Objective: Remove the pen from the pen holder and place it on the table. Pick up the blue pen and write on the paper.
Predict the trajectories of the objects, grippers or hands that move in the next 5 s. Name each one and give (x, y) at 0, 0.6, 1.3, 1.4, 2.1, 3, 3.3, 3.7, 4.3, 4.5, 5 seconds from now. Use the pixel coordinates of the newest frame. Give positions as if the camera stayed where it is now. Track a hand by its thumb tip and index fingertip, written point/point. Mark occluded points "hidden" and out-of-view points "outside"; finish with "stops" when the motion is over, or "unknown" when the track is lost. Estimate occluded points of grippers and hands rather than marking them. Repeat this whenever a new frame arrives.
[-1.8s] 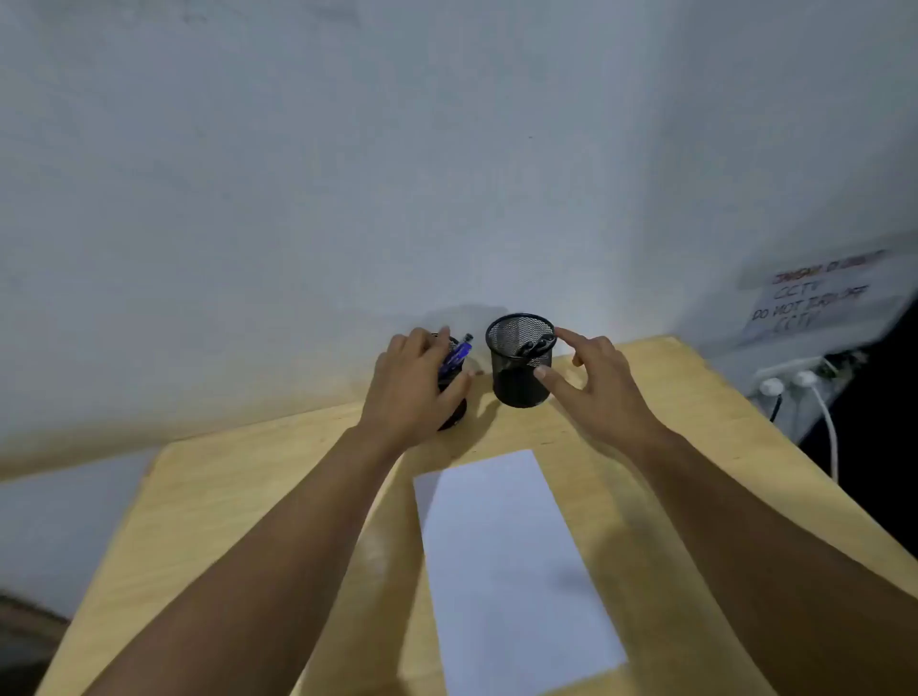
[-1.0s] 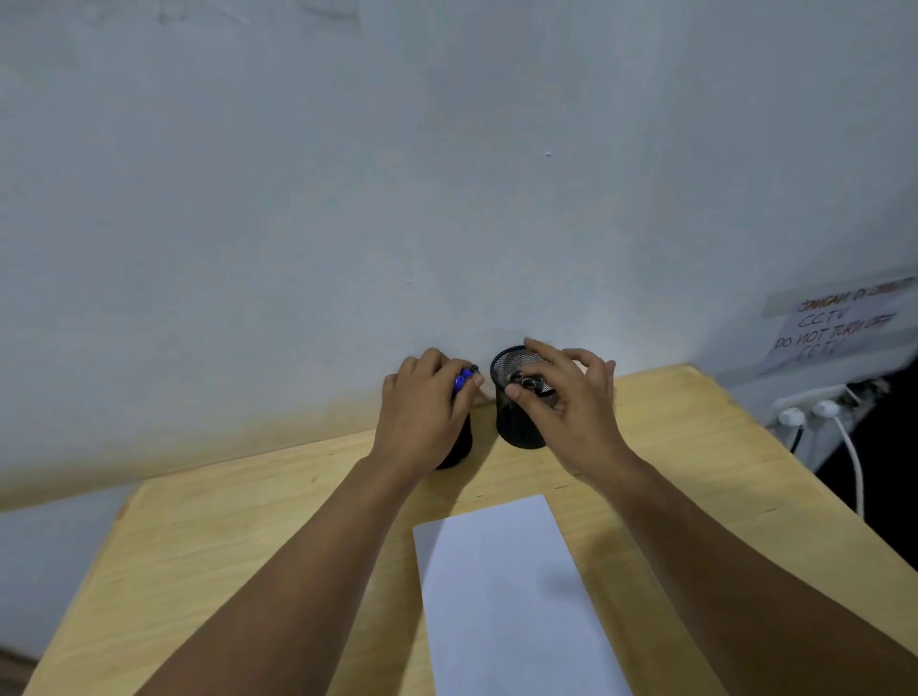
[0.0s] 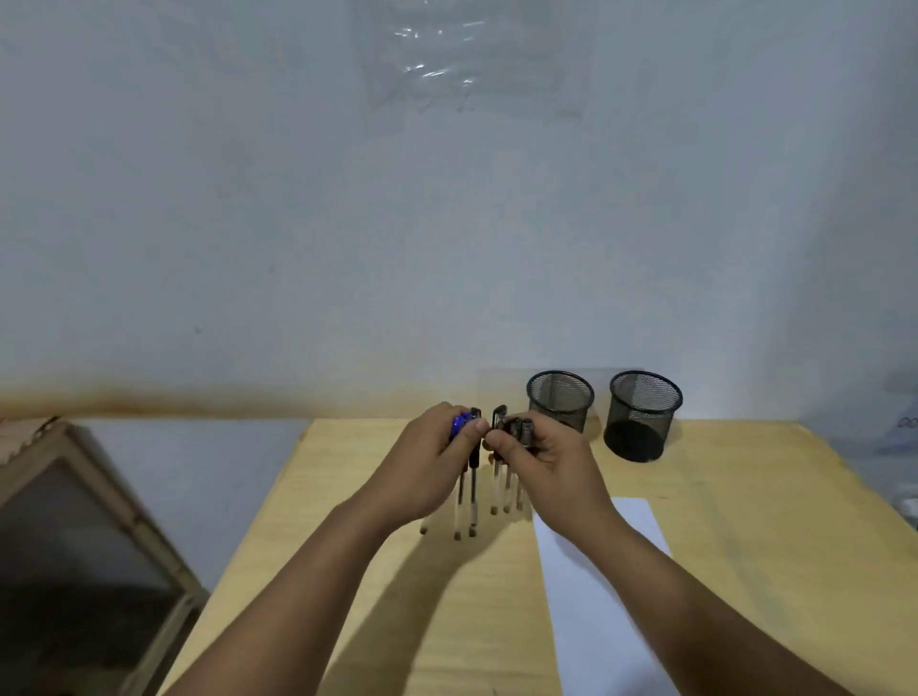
blue pen with clear barrel: (445, 471) (375, 599) (400, 597) (401, 598) (519, 580) (639, 565) (641, 561) (674, 552) (656, 599) (674, 625) (698, 625)
blue pen with clear barrel: (460, 479) (414, 588) (421, 568) stops
bunch of black pens: (509, 459) (446, 589) stops
blue pen cap: hidden hidden hidden hidden (491, 502) (561, 553) (565, 550) (528, 504) (513, 516) stops
left hand: (482, 417)/(474, 447) (433, 505)/(424, 505) (420, 569)/(415, 548) (418, 571)/(414, 556) (488, 512)/(490, 514) (574, 565)/(578, 561) (559, 555)/(573, 557) (514, 510)/(525, 503) (517, 534)/(500, 536) (559, 601)/(546, 561) (571, 649)/(549, 581)
right hand: (490, 430)/(491, 433) (435, 514)/(457, 544) (463, 563)/(448, 562) (460, 568)/(445, 565) (519, 614)/(521, 598) (588, 563)/(585, 552) (585, 563)/(586, 556) (615, 541)/(612, 535) (596, 587)/(596, 583) (610, 611)/(611, 603) (632, 606)/(631, 597)

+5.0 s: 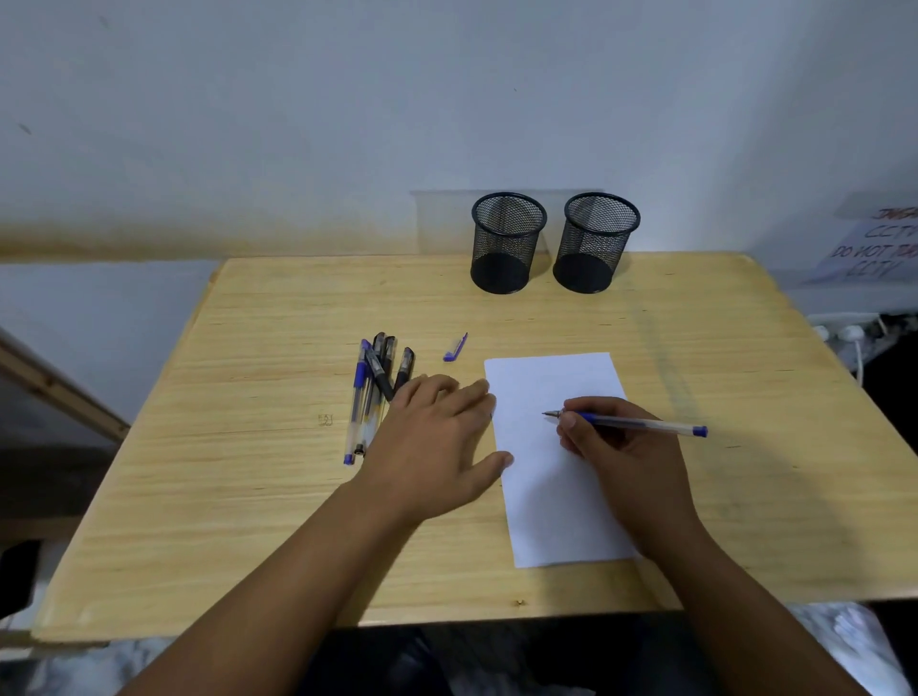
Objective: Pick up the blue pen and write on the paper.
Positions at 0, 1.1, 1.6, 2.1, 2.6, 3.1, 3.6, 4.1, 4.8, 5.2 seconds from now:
blue pen with clear barrel: (627, 423) (555, 332) (555, 334) (552, 335) (552, 335) (557, 335) (553, 334) (555, 335) stops
right hand: (567, 413)/(567, 405) (504, 342)/(511, 341) (501, 344)/(507, 345) (499, 350)/(509, 350) (500, 348)/(509, 349) (501, 346)/(510, 348) (500, 349)/(511, 348) (502, 348)/(511, 349) (503, 346)/(516, 345) (507, 345)/(518, 346)

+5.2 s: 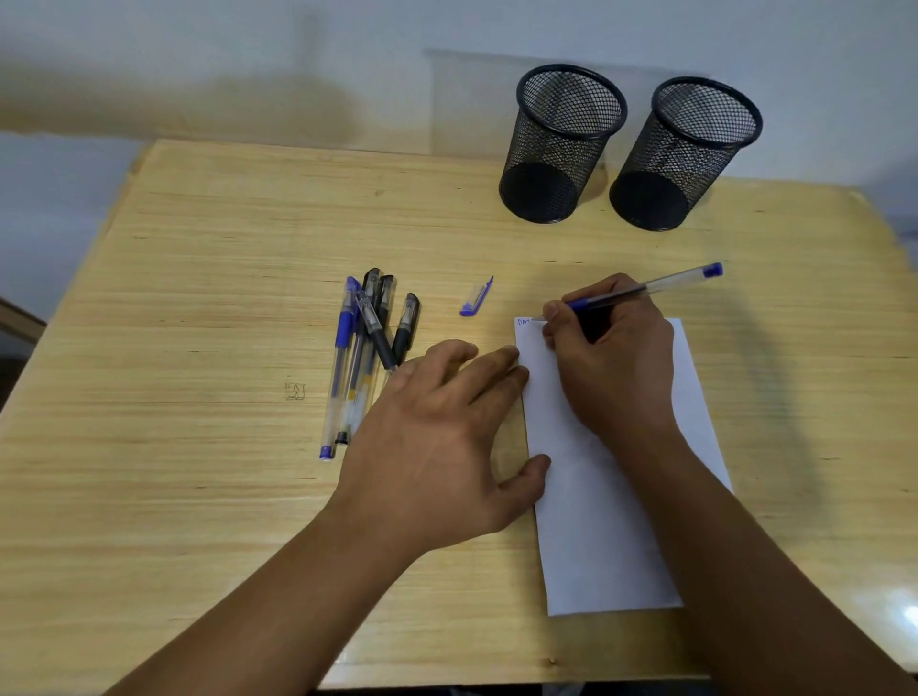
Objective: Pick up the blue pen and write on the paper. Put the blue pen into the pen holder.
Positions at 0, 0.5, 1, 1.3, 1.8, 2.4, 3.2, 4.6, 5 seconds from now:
blue pen with clear barrel: (630, 293) (625, 290) (625, 291) (654, 287) (699, 285) (781, 372) (841, 330) (704, 270) (703, 108)
blue pen cap: (476, 297) (476, 297) (476, 297) (476, 297) (476, 297) (494, 287) (560, 278) (609, 321) hidden
left hand: (538, 455)/(516, 372) (537, 453)/(515, 370) (537, 455)/(515, 372) (537, 460)/(515, 375) (550, 456)/(519, 388) (510, 296)/(481, 294) (531, 288)/(545, 285) (572, 332)/(592, 326) (565, 206)/(524, 163)
right hand: (549, 300)/(565, 303) (547, 299)/(563, 299) (549, 300)/(565, 303) (575, 289)/(580, 294) (618, 281)/(614, 281) (674, 358)/(677, 370) (702, 326)/(726, 316) (641, 307)/(658, 291) (723, 155)/(702, 148)

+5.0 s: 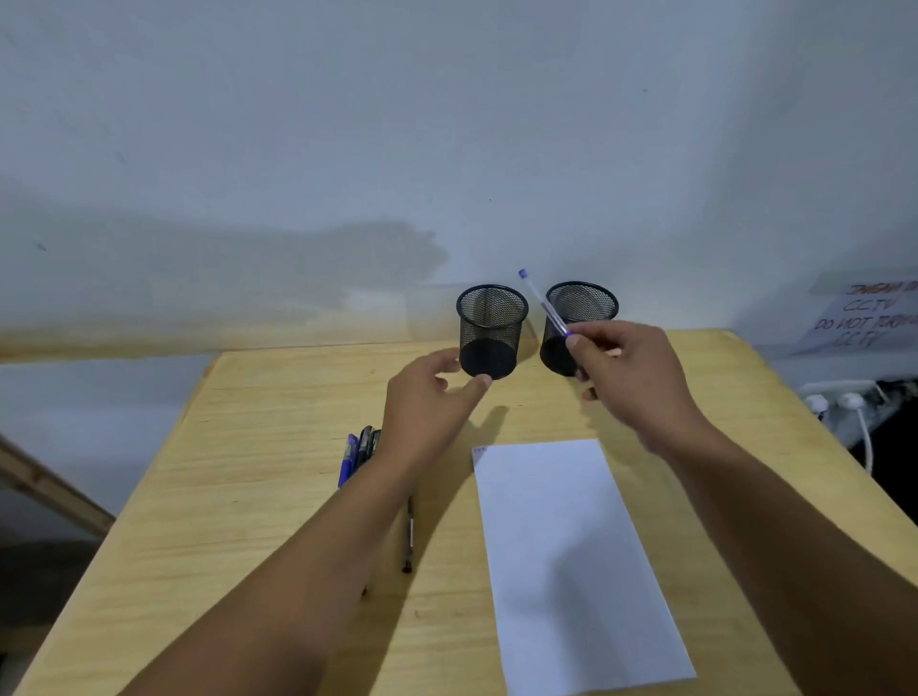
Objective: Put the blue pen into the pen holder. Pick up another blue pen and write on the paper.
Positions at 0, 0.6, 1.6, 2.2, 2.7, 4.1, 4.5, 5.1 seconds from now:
blue pen with clear barrel: (552, 314) (500, 315) stops
blue pen with clear barrel: (347, 465) (347, 465) (347, 465) (282, 548) (294, 526) (571, 473) (564, 505) (572, 463)
blue pen cap: (351, 446) (351, 446) (351, 446) (320, 465) (324, 473) (478, 431) (450, 435) (452, 441)
left hand: (487, 374)/(462, 349) (504, 348)/(471, 318) (338, 435)/(367, 420) (308, 474)/(322, 464) (310, 475)/(321, 464) (468, 432)/(472, 426) (455, 437)/(446, 433) (510, 535)/(487, 487)
right hand: (572, 337)/(560, 333) (510, 308)/(516, 316) (352, 480)/(347, 479) (296, 531)/(330, 514) (359, 500)/(352, 498) (546, 451)/(540, 449) (549, 473)/(541, 447) (538, 454)/(540, 425)

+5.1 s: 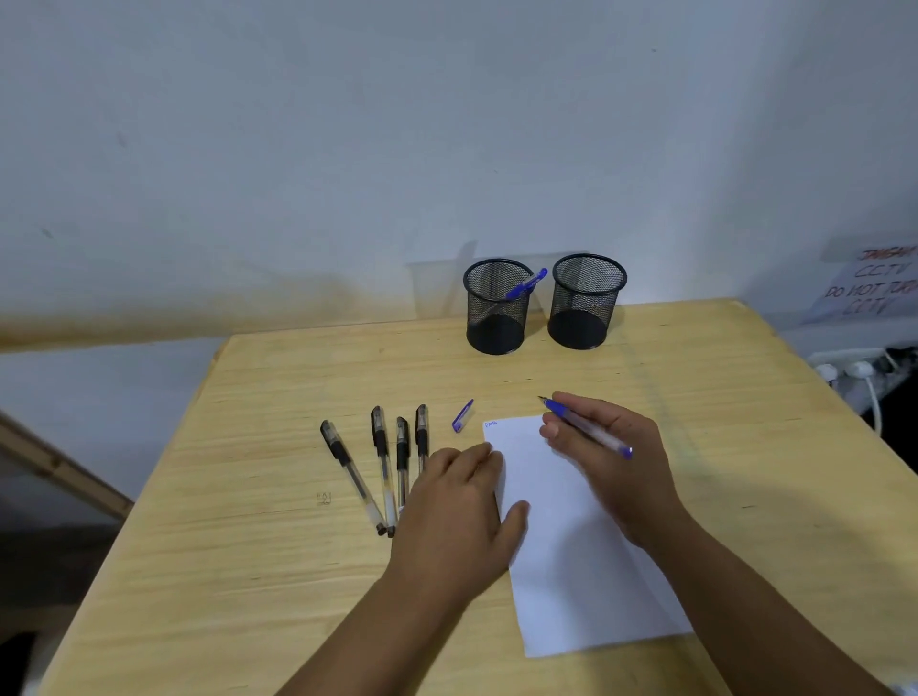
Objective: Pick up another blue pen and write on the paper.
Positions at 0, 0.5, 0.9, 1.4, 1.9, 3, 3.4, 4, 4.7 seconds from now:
blue pen with clear barrel: (587, 426) (570, 390) (563, 391) (561, 391) (560, 392) (563, 391) stops
right hand: (549, 424)/(552, 395) (523, 407)/(526, 400) (513, 404)/(522, 408) (510, 407)/(522, 410) (510, 411)/(522, 412) (511, 409)/(524, 409) stops

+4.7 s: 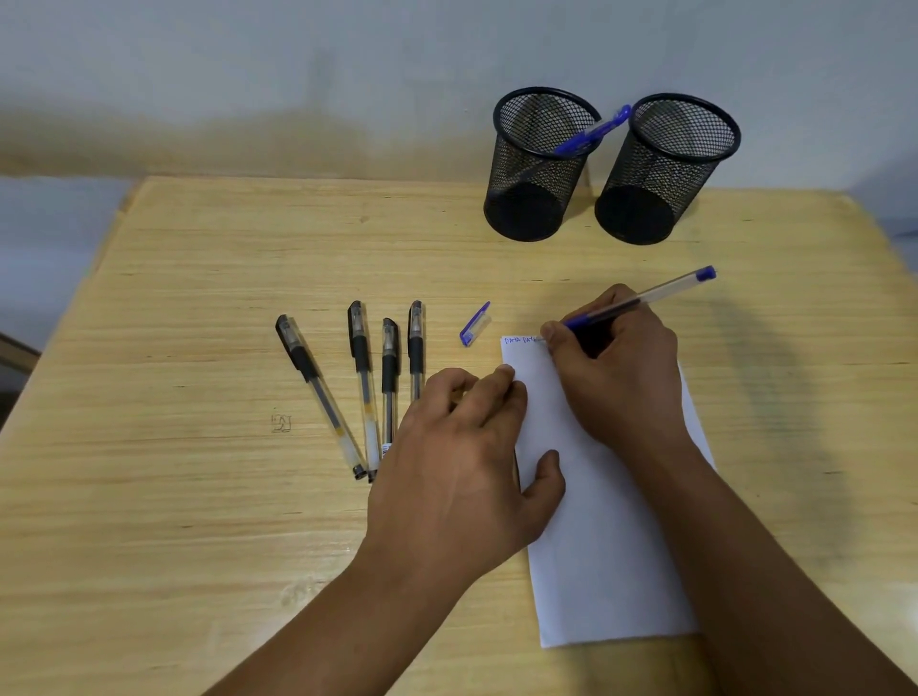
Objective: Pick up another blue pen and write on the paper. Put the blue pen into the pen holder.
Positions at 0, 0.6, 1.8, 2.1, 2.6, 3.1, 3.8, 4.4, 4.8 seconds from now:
blue pen with clear barrel: (630, 303) (631, 304) (731, 375) (766, 393) (796, 406) (727, 411) (689, 385) (652, 124) (584, 126)
blue pen cap: (475, 323) (475, 323) (475, 323) (473, 323) (541, 360) (572, 415) (566, 391) hidden hidden
left hand: (545, 451)/(509, 389) (544, 451)/(508, 389) (531, 387)/(512, 381) (468, 329)/(459, 321) (519, 375)/(522, 373) (543, 427)/(555, 427) (552, 400)/(571, 395) (546, 213)/(484, 151) (550, 191)/(499, 145)
right hand: (548, 320)/(568, 320) (549, 319)/(573, 319) (632, 378)/(644, 376) (657, 393)/(673, 391) (695, 408)/(683, 383) (628, 418)/(652, 413) (604, 391)/(623, 375) (698, 155)/(694, 152) (579, 113)/(585, 113)

